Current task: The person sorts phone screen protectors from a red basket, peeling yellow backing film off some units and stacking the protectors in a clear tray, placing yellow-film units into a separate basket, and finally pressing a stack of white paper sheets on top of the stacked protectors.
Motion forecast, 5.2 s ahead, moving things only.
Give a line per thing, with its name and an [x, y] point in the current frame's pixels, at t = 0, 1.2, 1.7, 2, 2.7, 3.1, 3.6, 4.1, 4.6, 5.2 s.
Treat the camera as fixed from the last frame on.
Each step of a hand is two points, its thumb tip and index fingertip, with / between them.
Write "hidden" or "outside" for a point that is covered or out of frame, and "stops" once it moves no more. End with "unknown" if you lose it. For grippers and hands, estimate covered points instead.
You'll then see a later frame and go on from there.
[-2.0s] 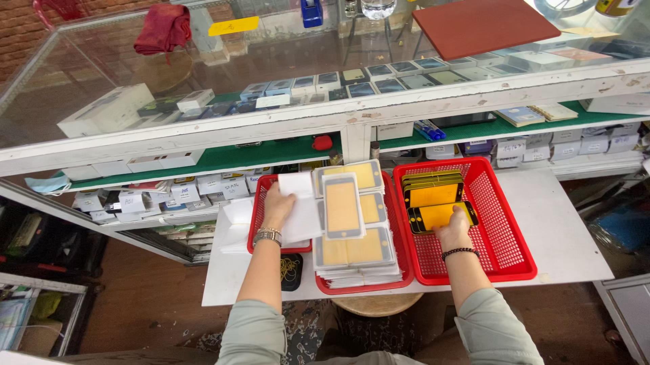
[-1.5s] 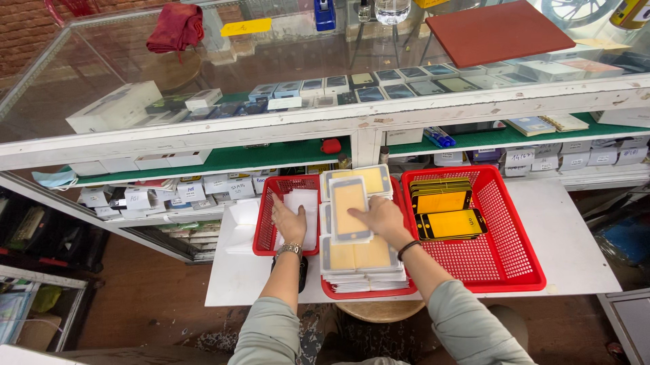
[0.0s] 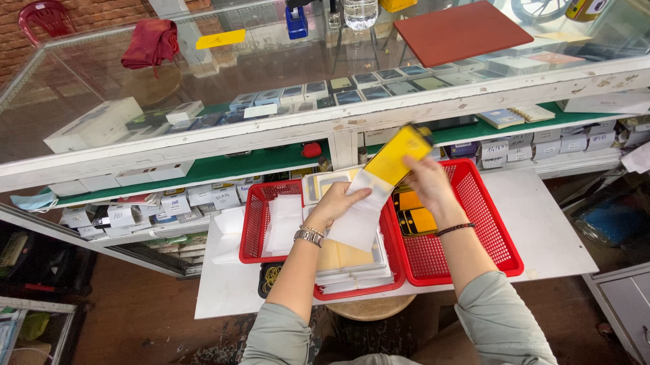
yellow screen protector: [395, 160] [428, 218] [428, 218] [428, 218] [428, 218] hidden hidden hidden hidden hidden
white paper sleeve: [360, 211] [283, 223] [283, 223] [283, 223] [283, 223] hidden hidden hidden hidden hidden
yellow screen protector: hidden [342, 199] [336, 187] [345, 188] [421, 159] [430, 217] stops
white paper sleeve: hidden [344, 199] [337, 185] [347, 194] [354, 225] [291, 214] [280, 224] stops
yellow screen protector: hidden hidden hidden hidden [334, 200] [334, 200] [334, 200] [347, 193] [337, 192] [382, 169]
white paper sleeve: hidden hidden hidden hidden [334, 200] [334, 200] [334, 200] [348, 193] [342, 199] [359, 224]
left hand: [369, 192]/[369, 196] [318, 194]/[309, 182] [332, 163]/[339, 164] [346, 179]/[354, 181] [363, 205]/[367, 204] [282, 197]/[276, 198] [296, 195]/[292, 192] [329, 189]/[315, 185] [338, 179]/[344, 178] [368, 200]/[371, 199]
right hand: [408, 158]/[404, 154] [358, 195]/[367, 198] [352, 205]/[349, 205] [366, 182]/[364, 180] [433, 154]/[432, 147] [447, 210]/[439, 207] [372, 190]/[374, 198] [359, 192]/[359, 192] [353, 202]/[352, 204] [400, 167]/[394, 164]

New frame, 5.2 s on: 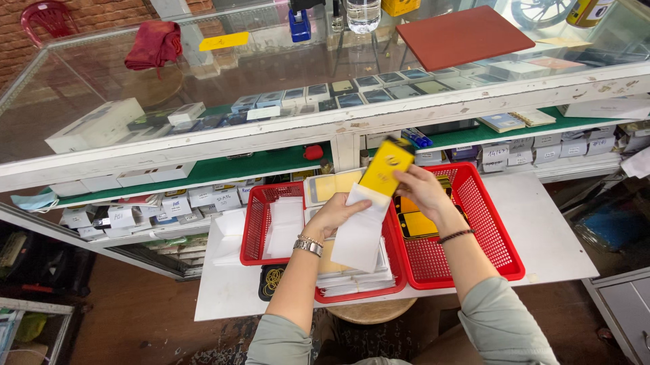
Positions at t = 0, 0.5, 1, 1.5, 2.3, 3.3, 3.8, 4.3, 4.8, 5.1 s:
yellow screen protector: [385, 172] [434, 219] [432, 220] hidden hidden hidden hidden hidden hidden hidden
white paper sleeve: [361, 227] [286, 223] [292, 225] [285, 228] stops
stack of yellow screen protectors: hidden hidden hidden [432, 221] [433, 220] [430, 219] [425, 209] [401, 190] [368, 185] [351, 191]
left hand: [369, 203]/[373, 202] [286, 201]/[265, 203] [289, 197]/[262, 181] [417, 200]/[416, 191] [422, 214]/[413, 191] [435, 207]/[417, 205] [422, 199]/[413, 191] [394, 164]/[404, 166] [383, 184]/[374, 178] [357, 181]/[367, 185]
right hand: [401, 170]/[396, 167] [441, 213]/[437, 213] [452, 219]/[448, 219] [454, 222]/[441, 224] [437, 216]/[445, 207] [441, 229]/[444, 208] [429, 212]/[430, 205] [416, 194]/[402, 198] [375, 215]/[375, 200] [405, 217]/[413, 216]

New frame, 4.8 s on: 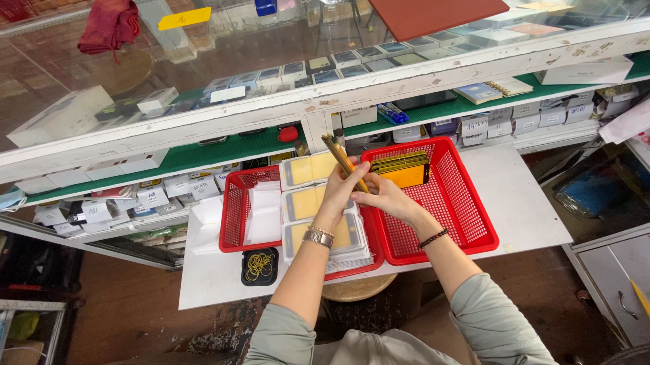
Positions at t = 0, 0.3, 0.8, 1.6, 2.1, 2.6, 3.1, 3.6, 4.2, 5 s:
stack of yellow screen protectors: [346, 165] [330, 170] [332, 176] [311, 194] [300, 170] [294, 175] [298, 173] [305, 182] [332, 213] [357, 190]
yellow rubber band: hidden hidden hidden [345, 178] [326, 161] [315, 168] [318, 169] [343, 171] [359, 180] hidden
left hand: [361, 163]/[353, 158] [335, 162]/[346, 165] [337, 180]/[354, 177] [331, 190]/[340, 176] [342, 183]/[312, 157] [347, 192]/[313, 160] [346, 188]/[317, 162] [315, 180]/[343, 164] [344, 222]/[357, 213] [361, 204]/[352, 169]
right hand: [354, 195]/[355, 179] [387, 195]/[396, 193] [395, 199]/[403, 198] [353, 161]/[349, 158] [340, 156]/[332, 141] [313, 162]/[309, 142] [325, 161]/[318, 146] [357, 151]/[350, 135] [367, 135]/[358, 132] [361, 188]/[355, 179]

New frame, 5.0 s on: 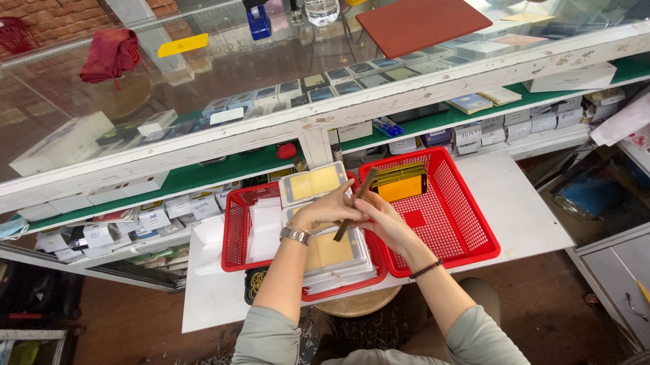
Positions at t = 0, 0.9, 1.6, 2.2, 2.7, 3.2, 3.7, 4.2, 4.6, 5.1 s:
stack of yellow screen protectors: [355, 204] [401, 189] [394, 195] stops
bundle of sleeved screen protectors: [301, 213] [301, 213] [301, 213] [320, 196] [319, 201] [332, 207] [312, 206] [327, 224] stops
yellow rubber band: hidden hidden [325, 215] [327, 190] [325, 192] [339, 171] hidden hidden hidden hidden
yellow screen protector: hidden hidden hidden hidden hidden hidden hidden [306, 189] [308, 183] [355, 160]
white paper sleeve: hidden hidden hidden hidden hidden hidden hidden [310, 188] [316, 188] [335, 221]
left hand: [361, 216]/[350, 181] [313, 187]/[309, 177] [295, 226]/[287, 242] [287, 186]/[284, 186] [330, 202]/[322, 182] [338, 212]/[328, 178] [313, 199]/[302, 198] [312, 185]/[304, 177] [314, 173]/[319, 170] [346, 200]/[340, 196]
right hand: [360, 200]/[354, 191] [405, 176]/[406, 182] [358, 212]/[371, 213] [361, 174]/[354, 179] [330, 197]/[334, 188] [338, 173]/[338, 174] [391, 221]/[395, 222] [357, 188]/[362, 180] [333, 200]/[329, 197] [384, 141]/[380, 138]

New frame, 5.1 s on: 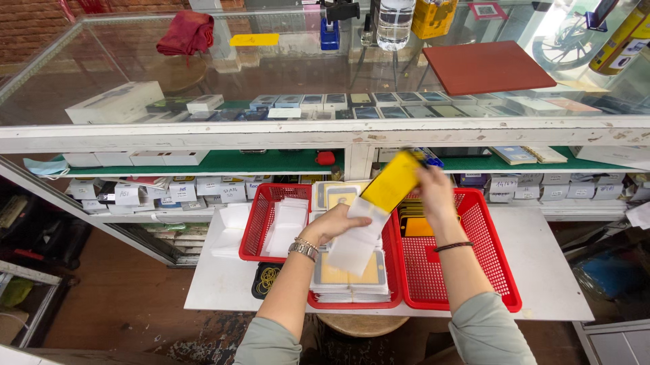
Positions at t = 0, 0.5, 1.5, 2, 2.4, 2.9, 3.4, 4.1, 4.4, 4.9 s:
yellow screen protector: [392, 182] [433, 250] [426, 249] [426, 249] [426, 249] [426, 249] hidden hidden hidden hidden
white paper sleeve: [357, 236] [322, 220] [290, 226] [284, 228] [284, 228] [284, 228] hidden hidden hidden hidden
yellow screen protector: hidden hidden [348, 217] [359, 204] [348, 193] [424, 193] [432, 251] stops
white paper sleeve: hidden hidden [348, 217] [359, 204] [350, 202] [353, 238] [286, 226] stops
yellow screen protector: hidden hidden hidden hidden hidden hidden [345, 219] [357, 210] [356, 209] [345, 200]
white paper sleeve: hidden hidden hidden hidden hidden hidden [345, 219] [357, 210] [356, 209] [345, 200]
left hand: [370, 219]/[364, 214] [323, 205]/[321, 195] [278, 219]/[269, 204] [304, 192]/[290, 182] [350, 188]/[353, 185] [367, 225]/[368, 223] [282, 213]/[271, 207] [323, 190]/[300, 174] [348, 189]/[312, 174] [337, 183]/[335, 173]
right hand: [419, 171]/[416, 167] [446, 248]/[465, 245] [352, 232]/[376, 207] [367, 209]/[372, 211] [353, 216]/[351, 212] [452, 192]/[450, 190] [449, 247]/[449, 245] [363, 217]/[374, 217] [368, 215]/[371, 217] [368, 205]/[363, 204]

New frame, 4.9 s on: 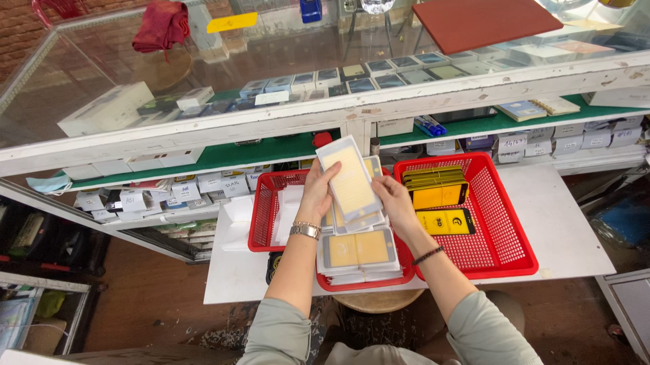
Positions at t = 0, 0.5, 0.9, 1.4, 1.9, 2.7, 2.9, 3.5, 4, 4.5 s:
yellow screen protector: [348, 179] [358, 173] [431, 172] [448, 218] [448, 221] [441, 221] stops
white paper sleeve: [348, 179] [359, 181] [379, 225] [297, 212] [301, 214] [292, 213] stops
yellow screen protector: hidden hidden [351, 192] [351, 192] [351, 192] [348, 197] [350, 191] [353, 177] [390, 178] [458, 195]
white paper sleeve: hidden hidden [351, 192] [351, 192] [351, 192] [348, 197] [350, 191] [353, 177] [374, 213] [353, 187]
left hand: [338, 164]/[335, 154] [360, 173]/[363, 173] [390, 212]/[386, 211] [296, 197]/[276, 196] [314, 212]/[281, 211] [329, 171]/[302, 163] [346, 170]/[318, 163] [351, 158]/[358, 157] [385, 198]/[386, 199] [345, 190]/[344, 187]
right hand: [373, 182]/[367, 181] [365, 201]/[364, 203] [466, 153]/[461, 149] [477, 207]/[478, 205] [466, 208]/[484, 210] [375, 187]/[379, 186] [358, 201]/[377, 183] [369, 197]/[364, 198] [409, 148]/[404, 148] [490, 188]/[496, 183]

